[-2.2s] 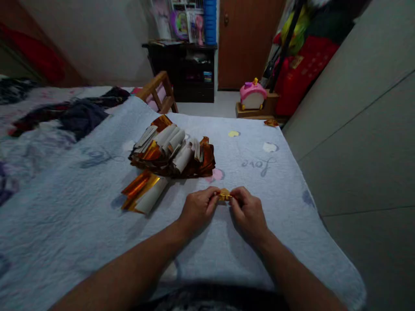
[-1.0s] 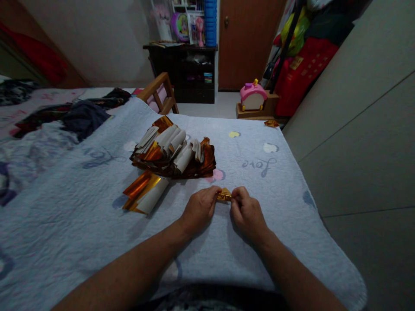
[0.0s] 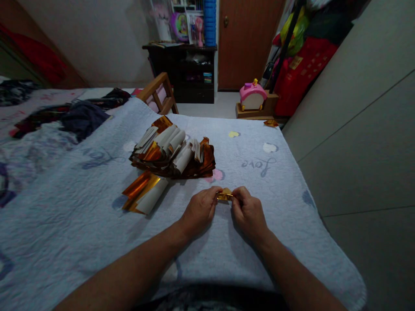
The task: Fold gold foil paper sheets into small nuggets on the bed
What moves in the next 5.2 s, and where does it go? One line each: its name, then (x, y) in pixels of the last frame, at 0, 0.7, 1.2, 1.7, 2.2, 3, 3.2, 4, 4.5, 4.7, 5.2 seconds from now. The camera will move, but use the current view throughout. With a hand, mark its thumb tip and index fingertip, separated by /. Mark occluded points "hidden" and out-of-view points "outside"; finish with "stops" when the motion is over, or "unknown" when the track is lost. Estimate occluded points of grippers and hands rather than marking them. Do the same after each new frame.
folded gold foil nugget: (225, 195) (224, 195) (225, 194) (225, 193) (225, 195) (228, 193) (228, 192) (228, 195) (226, 195) (228, 195) (240, 191)
left hand: (217, 196)/(223, 194) (218, 196)/(223, 194) (216, 196)/(222, 191) (218, 195)/(223, 191) (219, 195)/(223, 192) (221, 199)/(222, 189) (219, 200)/(223, 191) (229, 213)/(226, 188) (226, 206)/(225, 188) (227, 204)/(225, 188) (224, 198)/(225, 189)
right hand: (235, 198)/(231, 199) (231, 199)/(229, 197) (235, 198)/(233, 198) (235, 196)/(233, 197) (234, 197)/(229, 200) (238, 197)/(236, 196) (238, 197)/(236, 196) (236, 195)/(236, 193) (235, 196)/(235, 195) (234, 195)/(236, 195) (246, 191)/(248, 193)

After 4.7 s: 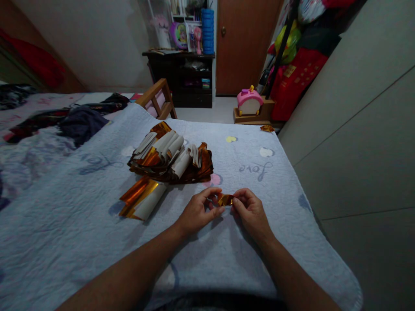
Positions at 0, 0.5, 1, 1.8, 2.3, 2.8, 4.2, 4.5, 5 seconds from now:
folded gold foil nugget: (225, 200) (237, 196) (265, 173) (269, 138) (269, 136) (269, 134) (267, 132) stops
left hand: (224, 208)/(223, 193) (222, 203)/(223, 193) (221, 205)/(224, 200) (221, 205)/(224, 204) (221, 206)/(224, 206) (221, 207)/(225, 206) (225, 211)/(231, 211) (225, 209)/(231, 209) (185, 193)/(191, 192)
right hand: (232, 200)/(233, 199) (243, 195)/(245, 197) (272, 174)/(271, 175) (274, 135)/(276, 135) unknown

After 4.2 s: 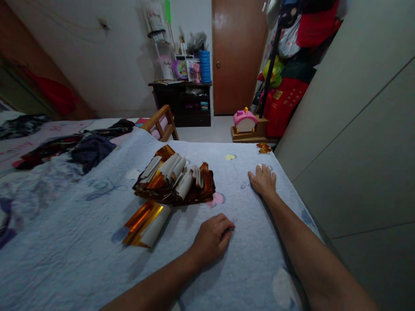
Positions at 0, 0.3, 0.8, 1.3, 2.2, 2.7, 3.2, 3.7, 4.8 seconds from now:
gold foil sheet with white back: (148, 224) (148, 224) (148, 224) (154, 219) (164, 210) (196, 218) (214, 209) (222, 208) (227, 208)
gold foil sheet with white back: (143, 220) (143, 220) (143, 220) (141, 211) (158, 214) (187, 214) (172, 218) (170, 218) (156, 219)
left hand: (229, 233)/(235, 232) (230, 231)/(236, 231) (189, 215)/(194, 214) (166, 211)/(167, 215) (186, 221)/(190, 223) (193, 233)/(197, 226) (171, 231)/(179, 233) (167, 245)/(175, 242) (221, 223)/(223, 222)
right hand: (251, 172)/(256, 167) (249, 173)/(249, 168) (224, 208)/(220, 201) (225, 206)/(222, 200) (217, 216)/(211, 211) (212, 225)/(205, 227) (229, 208)/(228, 207) (239, 221)/(234, 220) (246, 202)/(239, 197)

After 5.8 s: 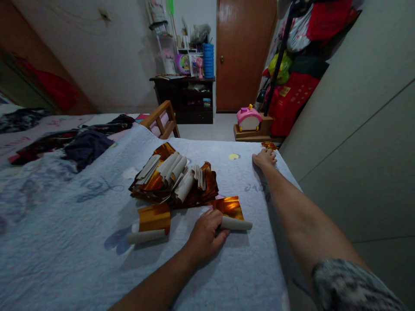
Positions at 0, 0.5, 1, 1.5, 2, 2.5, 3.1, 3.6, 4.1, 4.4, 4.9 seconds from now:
folded gold foil nugget: (270, 148) (258, 153) (256, 150) (258, 150) (273, 151) (272, 148) stops
gold foil sheet with white back: (231, 213) (231, 214) (232, 213) (231, 214) (231, 214) (231, 213) (232, 213) (232, 217) (228, 223) stops
left hand: (227, 230)/(229, 230) (227, 230)/(229, 230) (227, 230)/(229, 230) (227, 230)/(229, 230) (227, 230)/(229, 230) (226, 230)/(229, 230) (226, 230)/(231, 231) (229, 234)/(227, 236) (227, 238)/(228, 236) (222, 224)/(222, 226) (215, 220)/(218, 214)
right hand: (255, 155)/(261, 150) (261, 158)/(260, 156) (260, 155)/(262, 154) (261, 156)/(260, 155) (257, 159)/(261, 155) (254, 156)/(261, 151) (255, 155)/(261, 151) (254, 161)/(256, 157) (244, 231)/(243, 229) (239, 222)/(239, 223) (238, 222)/(235, 215)

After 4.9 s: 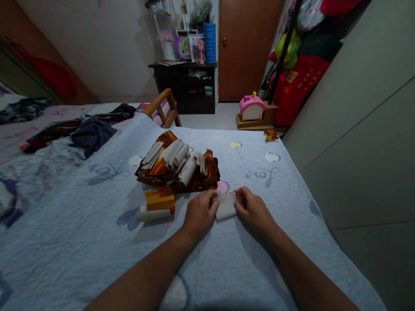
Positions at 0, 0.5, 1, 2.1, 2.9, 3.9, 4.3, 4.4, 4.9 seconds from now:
left hand: (217, 202)/(219, 197) (216, 202)/(217, 197) (216, 202)/(217, 197) (220, 218)/(226, 213) (222, 219)/(227, 210) (226, 212)/(227, 213) (224, 215)/(228, 208) (223, 217)/(228, 208) (221, 218)/(228, 208)
right hand: (238, 204)/(236, 198) (238, 203)/(237, 199) (237, 203)/(235, 202) (237, 202)/(234, 201) (237, 202)/(233, 200) (237, 201)/(233, 200) (233, 208)/(232, 201) (231, 211)/(232, 201) (235, 211)/(234, 191)

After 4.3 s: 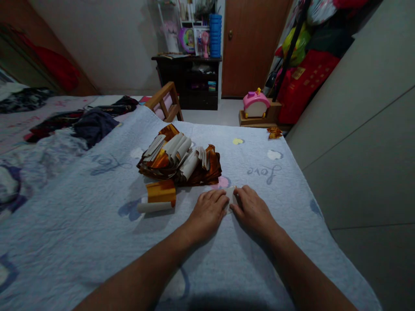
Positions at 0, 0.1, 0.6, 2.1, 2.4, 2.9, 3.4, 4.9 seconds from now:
gold foil sheet with white back: (229, 199) (229, 199) (231, 199) (235, 187) (231, 193) (232, 203) (231, 202) (234, 213)
left hand: (225, 210)/(229, 203) (223, 212)/(228, 203) (221, 213)/(228, 203) (223, 196)/(223, 182) (225, 194)/(227, 191) (231, 207)/(230, 192) (230, 207)/(230, 195) (230, 202)/(231, 202)
right hand: (234, 203)/(233, 197) (231, 206)/(233, 197) (235, 207)/(235, 187) (245, 201)/(243, 197) (249, 205)/(244, 206) (241, 203)/(240, 194) (238, 205)/(236, 198) (235, 201)/(236, 210)

